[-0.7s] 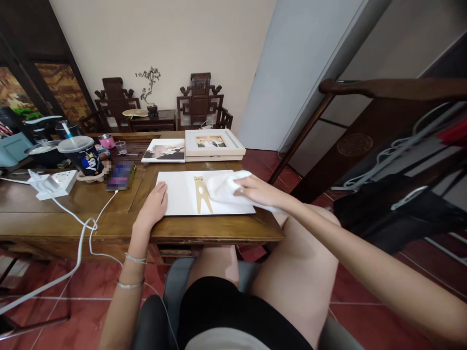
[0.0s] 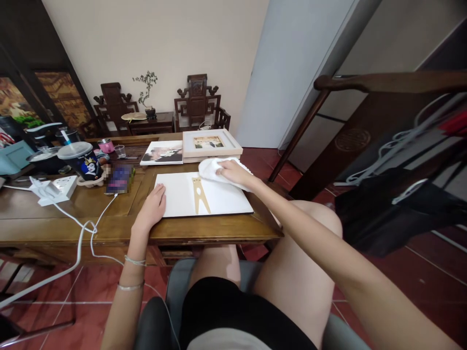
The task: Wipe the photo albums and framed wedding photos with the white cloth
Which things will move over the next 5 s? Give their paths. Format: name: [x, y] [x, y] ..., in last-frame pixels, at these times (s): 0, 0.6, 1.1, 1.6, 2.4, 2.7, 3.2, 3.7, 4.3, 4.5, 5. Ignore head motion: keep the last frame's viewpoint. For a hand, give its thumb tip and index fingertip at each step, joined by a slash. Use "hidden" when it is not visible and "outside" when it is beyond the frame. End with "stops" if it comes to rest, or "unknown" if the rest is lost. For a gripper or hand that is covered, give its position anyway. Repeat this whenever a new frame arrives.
white fluffy cloth: [215, 170] [230, 201] [209, 169] [220, 203] [209, 190] [205, 196] [195, 172] [192, 196] [189, 191] [188, 203] [184, 177]
left hand: [165, 195]/[169, 188] [165, 195]/[169, 187] [165, 195]/[170, 187] [165, 196]/[169, 188] [165, 195]/[169, 187] [165, 195]/[168, 187] [166, 195]/[170, 188] [165, 196]/[170, 189] [166, 195]/[170, 188] [165, 196]/[170, 188] [163, 186]/[165, 178]
right hand: [219, 173]/[221, 176] [243, 209]/[252, 212] [209, 172]/[210, 175] [232, 214]/[242, 216] [210, 203]/[211, 208] [211, 208]/[213, 213] [189, 184]/[189, 187] [193, 211]/[193, 216] [182, 207]/[181, 209] [193, 221]/[193, 225] [177, 190]/[175, 193]

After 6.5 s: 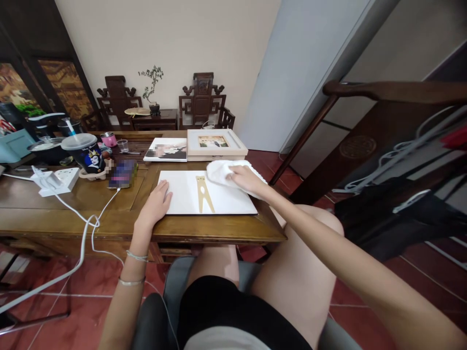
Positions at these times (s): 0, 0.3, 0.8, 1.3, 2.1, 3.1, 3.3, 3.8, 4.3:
white fluffy cloth: [225, 173] [236, 196] [218, 166] [237, 203] [226, 175] [215, 172] [220, 191] [210, 178] [206, 189]
right hand: [229, 177]/[230, 181] [245, 204]/[253, 209] [221, 167]/[222, 169] [254, 214]/[262, 218] [234, 177]/[234, 178] [219, 175]/[221, 177] [228, 197]/[235, 201] [215, 180]/[218, 183] [213, 198]/[220, 201]

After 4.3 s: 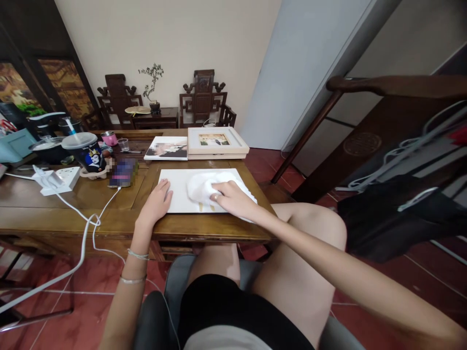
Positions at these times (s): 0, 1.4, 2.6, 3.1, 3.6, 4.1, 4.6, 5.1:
white fluffy cloth: [207, 188] [194, 186] [185, 175] [192, 175] [210, 181] [235, 190] [222, 167] [235, 192]
left hand: [172, 191]/[173, 184] [171, 191]/[173, 185] [164, 178]/[166, 171] [173, 190]/[176, 186] stops
right hand: [213, 196]/[221, 200] [191, 197]/[192, 203] [177, 187]/[175, 193] [193, 179]/[192, 185] unknown

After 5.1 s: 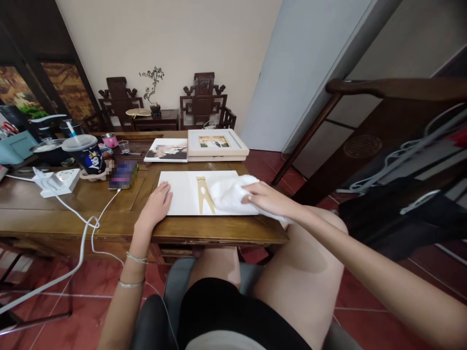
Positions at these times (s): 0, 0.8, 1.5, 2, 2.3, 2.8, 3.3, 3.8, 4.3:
white fluffy cloth: [234, 194] [224, 176] [218, 176] [213, 198] [205, 187] [201, 186] [193, 175] [190, 201] [195, 176]
right hand: [244, 200]/[248, 205] [228, 178]/[231, 181] [221, 177]/[224, 180] [222, 210]/[231, 213] [211, 193]/[216, 197] [198, 200]/[197, 206] [187, 184]/[187, 189] [194, 218]/[195, 225] [182, 187]/[181, 190]

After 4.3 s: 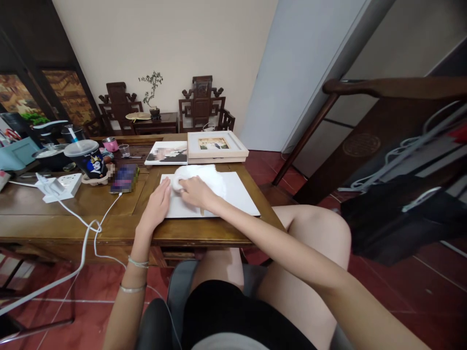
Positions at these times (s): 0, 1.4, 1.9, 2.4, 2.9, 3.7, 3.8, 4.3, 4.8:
white fluffy cloth: [196, 179] [225, 171] [230, 189] [226, 184] [227, 182] [240, 204] [234, 193] [223, 173] [233, 198]
right hand: [183, 190]/[182, 193] [230, 173]/[230, 176] [239, 193]/[242, 199] [230, 192]/[236, 197] [233, 186]/[237, 190] [257, 211]/[262, 217] [247, 197]/[250, 202] [230, 176]/[231, 178] [248, 204]/[249, 209]

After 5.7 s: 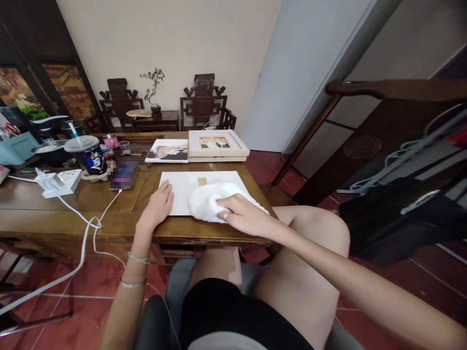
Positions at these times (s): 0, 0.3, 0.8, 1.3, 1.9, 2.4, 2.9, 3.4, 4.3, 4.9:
white fluffy cloth: [212, 201] [204, 174] [200, 203] [194, 172] [193, 197] [185, 183] [193, 183] [176, 169] [231, 188] [229, 183]
left hand: [172, 193]/[175, 186] [172, 193]/[174, 186] [171, 193]/[175, 187] [171, 193]/[175, 186] [171, 194]/[175, 187] [162, 180]/[167, 174] [173, 191]/[175, 187] stops
right hand: [222, 215]/[231, 218] [201, 184]/[201, 189] [198, 228]/[195, 231] [184, 183]/[183, 186] [203, 209]/[203, 216] [174, 198]/[172, 200] [198, 190]/[198, 195] [177, 169]/[176, 174] [240, 194]/[247, 199] [237, 191]/[243, 195]

